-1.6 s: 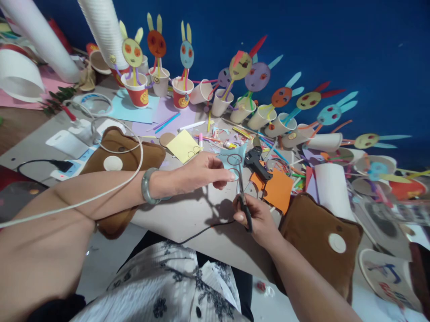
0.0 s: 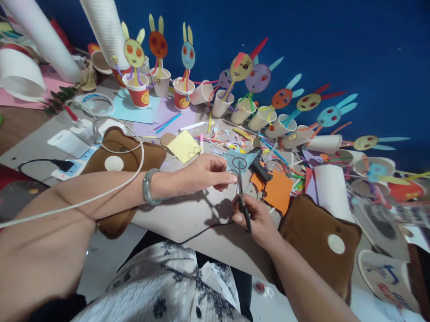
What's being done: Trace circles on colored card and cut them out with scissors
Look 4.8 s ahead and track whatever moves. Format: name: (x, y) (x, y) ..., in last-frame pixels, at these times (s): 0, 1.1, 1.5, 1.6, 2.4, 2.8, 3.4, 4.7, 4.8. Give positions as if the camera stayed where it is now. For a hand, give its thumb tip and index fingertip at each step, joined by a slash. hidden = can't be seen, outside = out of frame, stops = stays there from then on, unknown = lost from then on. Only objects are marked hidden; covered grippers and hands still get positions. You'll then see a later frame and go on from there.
light blue card with traced circles: (239, 163) (240, 163) (241, 163) (242, 164) (245, 166) (247, 173) (247, 177) stops
left hand: (239, 179)/(221, 185) (238, 179)/(220, 183) (238, 179)/(221, 182) (238, 179)/(220, 181) (238, 180)/(221, 182) (235, 186)/(222, 187) (234, 190)/(217, 187) (237, 187)/(223, 187) (237, 186)/(223, 187)

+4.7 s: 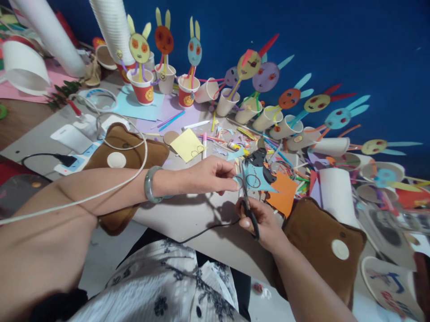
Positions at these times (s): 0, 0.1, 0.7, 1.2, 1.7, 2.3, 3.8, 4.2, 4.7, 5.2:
light blue card with traced circles: (255, 179) (256, 179) (256, 181) (255, 181) (253, 186) (255, 184) (259, 188) stops

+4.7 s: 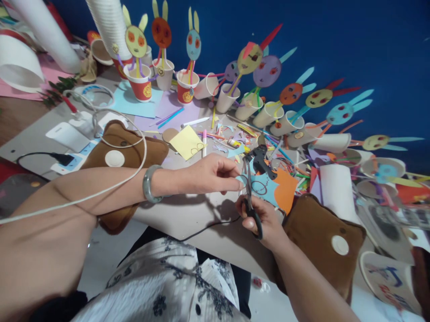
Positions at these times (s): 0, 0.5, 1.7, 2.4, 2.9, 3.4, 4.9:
left hand: (245, 187)/(233, 188) (243, 187)/(230, 186) (242, 184)/(224, 179) (238, 180)/(224, 176) (245, 183)/(226, 179) (243, 181)/(226, 178) (242, 177)/(229, 180)

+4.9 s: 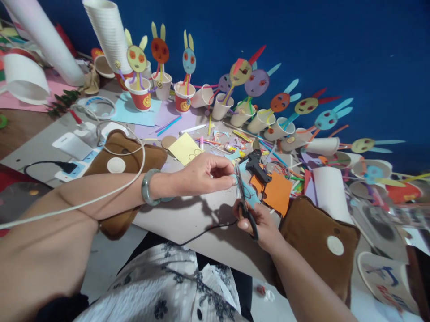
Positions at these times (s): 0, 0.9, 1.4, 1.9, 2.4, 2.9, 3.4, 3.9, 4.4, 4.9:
black-handled scissors: (243, 202) (243, 203) (243, 203) (243, 202) (244, 199) (253, 191) (253, 191) (263, 191) (267, 192) (276, 203)
light blue card with traced circles: (249, 193) (249, 193) (249, 194) (249, 192) (216, 186) (216, 186) (219, 180) (222, 175) (236, 192) (235, 192)
left hand: (236, 180)/(224, 183) (234, 184)/(225, 184) (232, 183)/(225, 185) (230, 182)/(223, 183) (228, 176)/(220, 179) (181, 185)/(179, 183) (212, 184)/(211, 174) (217, 182)/(216, 171) (228, 189)/(230, 190) (240, 199)/(229, 194)
right hand: (238, 221)/(245, 221) (237, 221)/(244, 222) (238, 222)/(243, 223) (236, 221)/(245, 221) (236, 217)/(244, 218) (237, 207)/(244, 211) (237, 203)/(244, 211) (237, 197)/(247, 203) (236, 196)/(243, 194) (243, 198)/(251, 205)

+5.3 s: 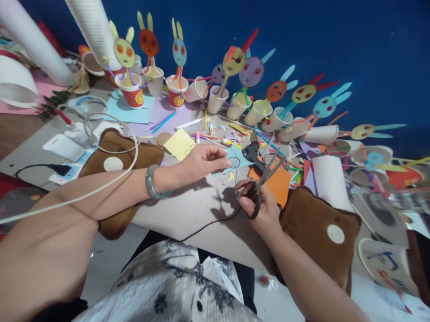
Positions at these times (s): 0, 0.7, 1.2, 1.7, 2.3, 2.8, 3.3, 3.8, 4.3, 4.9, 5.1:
black-handled scissors: (260, 183) (240, 188) (241, 187) (241, 187) (242, 188) (242, 188) stops
left hand: (239, 165)/(222, 167) (234, 168)/(220, 168) (235, 173)/(224, 173) (234, 172)/(223, 172) (234, 172)/(224, 174) (235, 173)/(224, 173) (236, 171)/(222, 171) (237, 171)/(222, 171) (237, 171)/(221, 170) (235, 169)/(221, 167) (234, 169)/(221, 166)
right hand: (237, 194)/(241, 193) (227, 205)/(234, 206) (228, 204)/(235, 206) (229, 204)/(236, 207) (232, 205)/(237, 208) (233, 206)/(239, 208) (233, 208)/(241, 209) stops

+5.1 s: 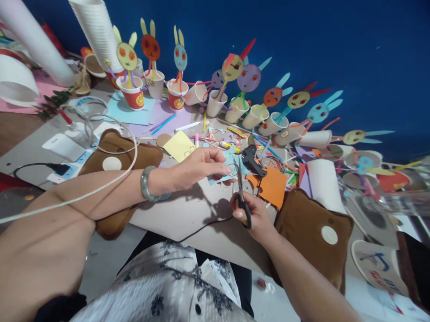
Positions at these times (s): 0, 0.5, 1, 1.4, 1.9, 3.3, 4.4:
light blue card with traced circles: (227, 167) (227, 168) (230, 170) (231, 172) (230, 172) (232, 173) (234, 174)

